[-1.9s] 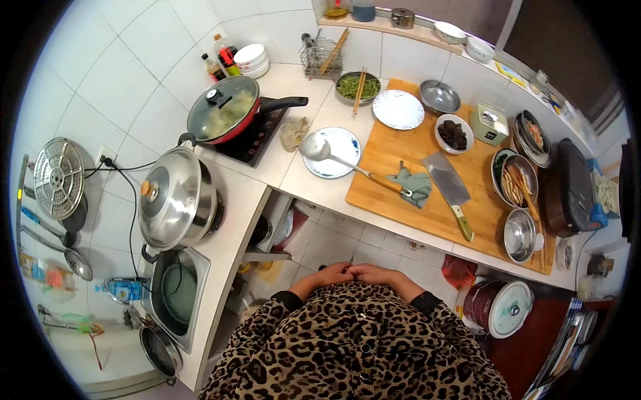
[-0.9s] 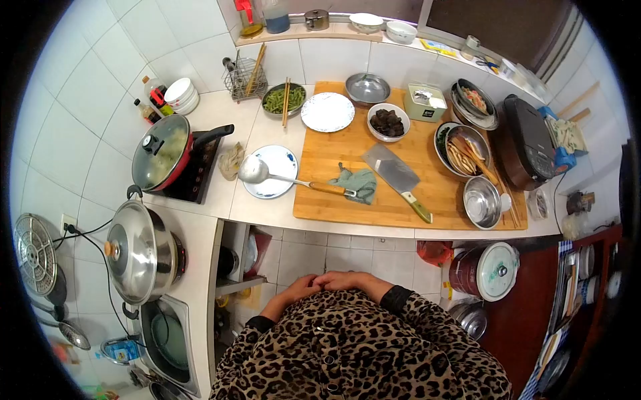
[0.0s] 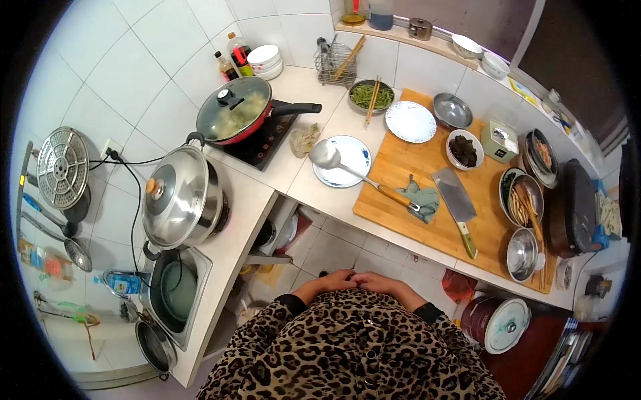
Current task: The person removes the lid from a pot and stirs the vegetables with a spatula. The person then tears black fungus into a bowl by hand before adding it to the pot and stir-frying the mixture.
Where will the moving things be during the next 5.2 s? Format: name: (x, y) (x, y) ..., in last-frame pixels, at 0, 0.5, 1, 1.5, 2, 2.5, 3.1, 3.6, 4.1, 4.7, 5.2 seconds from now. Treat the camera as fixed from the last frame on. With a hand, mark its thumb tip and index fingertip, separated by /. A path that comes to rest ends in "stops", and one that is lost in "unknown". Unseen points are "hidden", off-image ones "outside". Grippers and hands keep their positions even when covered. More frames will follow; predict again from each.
left hand: (356, 286)/(355, 278) (356, 285)/(357, 277) (355, 289)/(355, 282) (365, 287)/(364, 282) (317, 290)/(316, 284) (332, 295)/(322, 303) (318, 314)/(311, 322) (307, 306)/(303, 312) (290, 298)/(285, 303) (289, 301)/(278, 309) (286, 298)/(277, 307)
right hand: (359, 288)/(350, 287) (359, 287)/(350, 287) (354, 293)/(351, 292) (365, 290)/(359, 290) (424, 314)/(423, 317) (430, 301)/(430, 301) (461, 238)/(467, 229) (472, 228)/(475, 216) (421, 214)/(431, 195) stops

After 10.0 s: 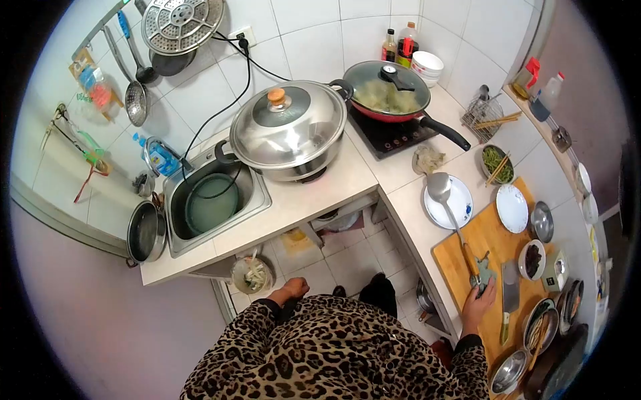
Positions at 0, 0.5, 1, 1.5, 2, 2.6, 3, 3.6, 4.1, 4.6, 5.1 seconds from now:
steel pot lid with wooden knob: (286, 121) (286, 121) (286, 121) (286, 121) (286, 121) (286, 121) (286, 121) (286, 121) (285, 122) (283, 111) (162, 87)
metal spatula with wooden handle: (457, 228) (457, 228) (457, 228) (457, 228) (457, 228) (454, 224) (457, 225) (459, 195) (442, 154) (427, 121) (339, 71)
left hand: (309, 289)/(305, 289) (310, 286)/(306, 287) (310, 286)/(305, 288) (309, 287)/(305, 287) (310, 288)/(305, 288) (328, 272)/(324, 275) (331, 265)/(327, 269) (262, 149)/(257, 147) (279, 97)/(273, 88) (272, 74)/(262, 72) (137, 75)/(143, 86)
right hand: (479, 288)/(493, 278) (479, 289)/(493, 278) (479, 289)/(492, 279) (479, 287)/(492, 278) (478, 289)/(494, 279) (466, 257)/(476, 240) (470, 255)/(473, 249) (469, 236)/(472, 235) (443, 194)/(440, 197) (431, 158)/(429, 159) (360, 51)/(358, 52)

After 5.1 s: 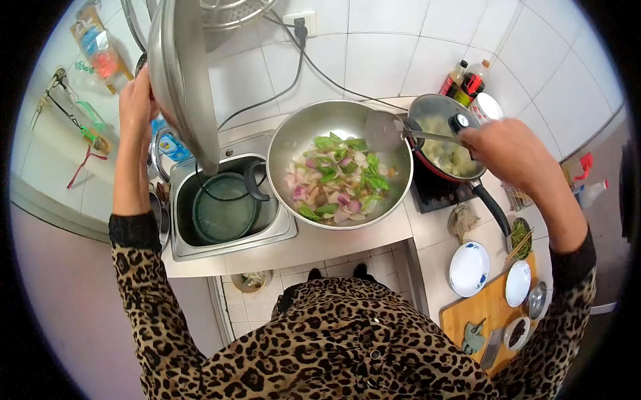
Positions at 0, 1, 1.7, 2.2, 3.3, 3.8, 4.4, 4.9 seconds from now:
steel pot lid with wooden knob: (183, 80) (228, 119) (228, 112) (222, 111) (231, 106) (239, 104) (234, 113) (236, 116)
metal spatula with wooden handle: (436, 136) (415, 180) (409, 160) (383, 148) (385, 190) (397, 149) (349, 169) (364, 167)
left hand: (145, 64)/(154, 83) (189, 85)/(193, 103) (189, 82)/(193, 96) (189, 76)/(194, 91) (191, 79)/(195, 93) (193, 78)/(196, 91) (188, 85)/(191, 101) (192, 87)/(195, 100)
right hand: (486, 151)/(482, 147) (451, 172)/(455, 177) (433, 152)/(431, 146) (417, 152)/(413, 160) (412, 202)/(415, 201) (419, 154)/(420, 154) (395, 161)/(378, 154) (412, 169)/(395, 160)

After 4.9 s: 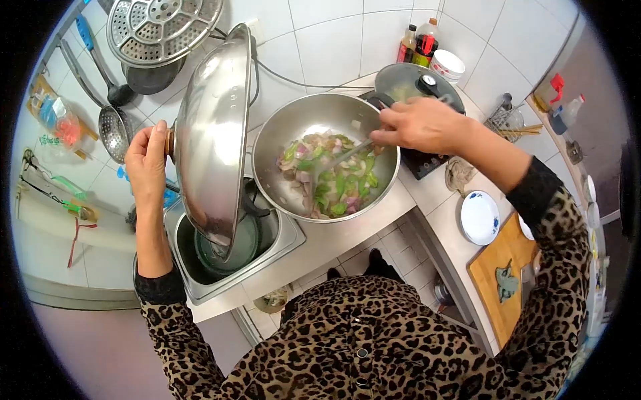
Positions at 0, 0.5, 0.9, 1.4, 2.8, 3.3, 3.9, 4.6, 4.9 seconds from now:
steel pot lid with wooden knob: (211, 140) (219, 139) (218, 138) (221, 132) (244, 124) (249, 128) (274, 132) (332, 159) (338, 158)
metal spatula with wooden handle: (351, 152) (369, 130) (358, 128) (366, 180) (350, 140) (379, 128) (389, 146) (472, 203) (489, 243)
left hand: (160, 122)/(167, 135) (165, 123)/(171, 136) (165, 122)/(171, 135) (171, 114)/(175, 127) (194, 94)/(193, 105) (204, 97)/(198, 107) (239, 95)/(224, 100) (340, 129)/(318, 123) (344, 131)/(329, 122)
right hand: (399, 137)/(381, 134) (401, 116)/(401, 113) (380, 123)/(373, 118) (417, 189)/(407, 183) (386, 160)/(374, 148) (415, 162)/(414, 153) (434, 193)/(419, 170) (475, 257)/(477, 241) (486, 289)/(488, 275)

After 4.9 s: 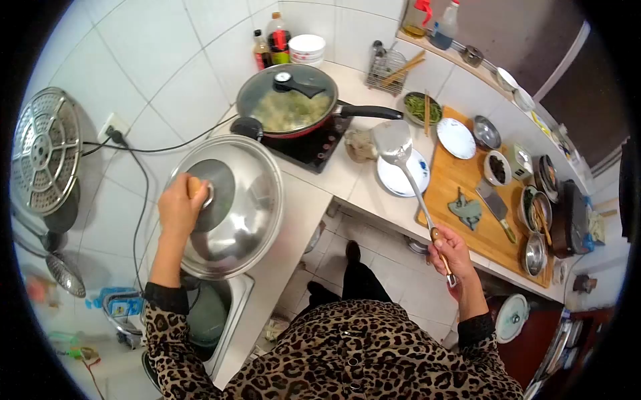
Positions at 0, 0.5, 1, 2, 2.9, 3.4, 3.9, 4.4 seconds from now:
steel pot lid with wooden knob: (221, 205) (229, 193) stops
metal spatula with wooden handle: (418, 195) (445, 200) (433, 195) (421, 186) stops
cleaver with yellow-green handle: (496, 207) (496, 207) (496, 207) (494, 208) (514, 219) stops
gray-green cloth: (465, 210) (465, 210) (465, 210) (465, 210) (452, 185) (437, 177) stops
white bowl of black fungus: (497, 168) (497, 168) (497, 168) (497, 168) (497, 168) (498, 176) (490, 200) (502, 196)
left hand: (206, 184)/(192, 182) (211, 175)/(187, 167) (430, 205)/(427, 204) (488, 180)/(481, 178) (472, 174)/(474, 163) (476, 181)/(474, 171) (494, 199)/(493, 191) (504, 186)/(503, 187)
right hand: (436, 242)/(432, 227) (467, 229)/(462, 219) (464, 210)/(457, 207) (505, 232)/(508, 223) (511, 224)/(511, 222) (504, 189)/(500, 187) (503, 205)/(503, 199) (516, 190)/(511, 187)

